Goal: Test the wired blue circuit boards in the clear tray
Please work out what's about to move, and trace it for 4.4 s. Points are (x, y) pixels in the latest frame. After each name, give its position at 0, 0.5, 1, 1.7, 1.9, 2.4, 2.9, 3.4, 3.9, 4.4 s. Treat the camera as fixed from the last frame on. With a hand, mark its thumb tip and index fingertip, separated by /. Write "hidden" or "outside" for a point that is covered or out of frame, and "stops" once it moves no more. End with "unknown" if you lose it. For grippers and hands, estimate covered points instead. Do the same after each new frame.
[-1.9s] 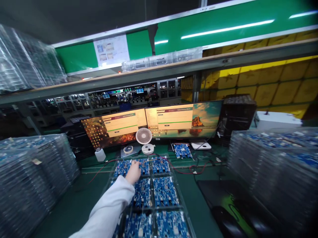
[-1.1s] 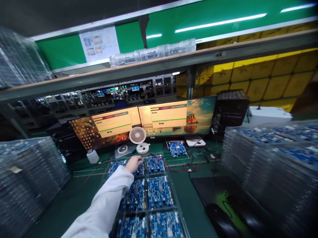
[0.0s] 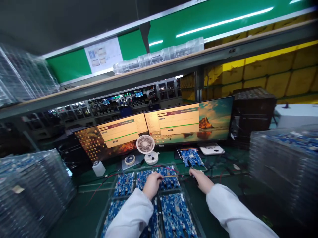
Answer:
black marker pen: (191, 169) (207, 178) (209, 178) (199, 183) (205, 200) (214, 218) (211, 219) (210, 221) (217, 214) (216, 214)
multicolored test cable with connector: (172, 176) (181, 174) (181, 173) (181, 172) (181, 173) (182, 175) (185, 176) stops
red and black power cable: hidden hidden hidden hidden hidden hidden (168, 165) (170, 170) (186, 206) (185, 203)
left hand: (160, 181)/(165, 180) (168, 174)/(172, 173) (169, 174)/(172, 172) (169, 175)/(171, 173) (169, 175)/(171, 173) (169, 177)/(172, 175) (152, 170)/(153, 168) (152, 168)/(153, 167) (163, 194)/(169, 202) (163, 192)/(166, 195)
right hand: (189, 179)/(189, 175) (204, 186)/(204, 179) (204, 186)/(205, 179) (201, 189)/(193, 181) (203, 205)/(196, 198) (210, 222)/(204, 216) (210, 223)/(202, 219) (210, 224)/(202, 221) (214, 219)/(207, 210) (213, 220)/(205, 207)

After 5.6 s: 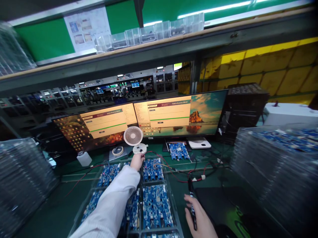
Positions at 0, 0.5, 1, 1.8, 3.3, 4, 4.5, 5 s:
thin red test cable with connector: (93, 167) (93, 167) (93, 167) (93, 167) (92, 167) (88, 178) (87, 191) (92, 174)
left hand: (144, 159)/(145, 158) (143, 159)/(145, 159) (143, 158)/(145, 158) (144, 160)/(145, 160) (108, 169)/(109, 172) (103, 186)/(105, 184) (99, 207)/(103, 199) (103, 186)/(106, 182)

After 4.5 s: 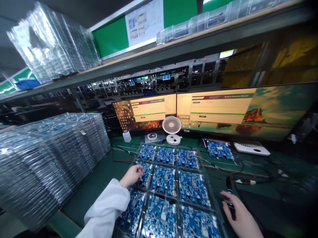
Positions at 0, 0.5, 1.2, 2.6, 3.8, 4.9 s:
thin red test cable with connector: (134, 158) (138, 147) (139, 153) (137, 152) (135, 153) (135, 153)
thin dark red power lead: (118, 161) (118, 161) (118, 161) (118, 161) (118, 161) (120, 151)
left hand: (143, 172)/(145, 168) (145, 158)/(147, 156) (142, 172)/(143, 171) (140, 170)/(142, 169) (127, 194)/(131, 182) (143, 147)/(138, 148)

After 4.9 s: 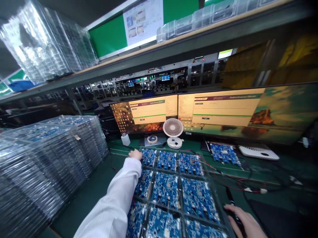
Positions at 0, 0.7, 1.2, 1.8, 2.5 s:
thin dark red power lead: (118, 155) (117, 172) (119, 175) (119, 158) (119, 158)
left hand: (142, 152)/(138, 152) (132, 196)/(135, 194) (138, 186)/(140, 187) (136, 166)/(137, 167) (136, 168)/(138, 169)

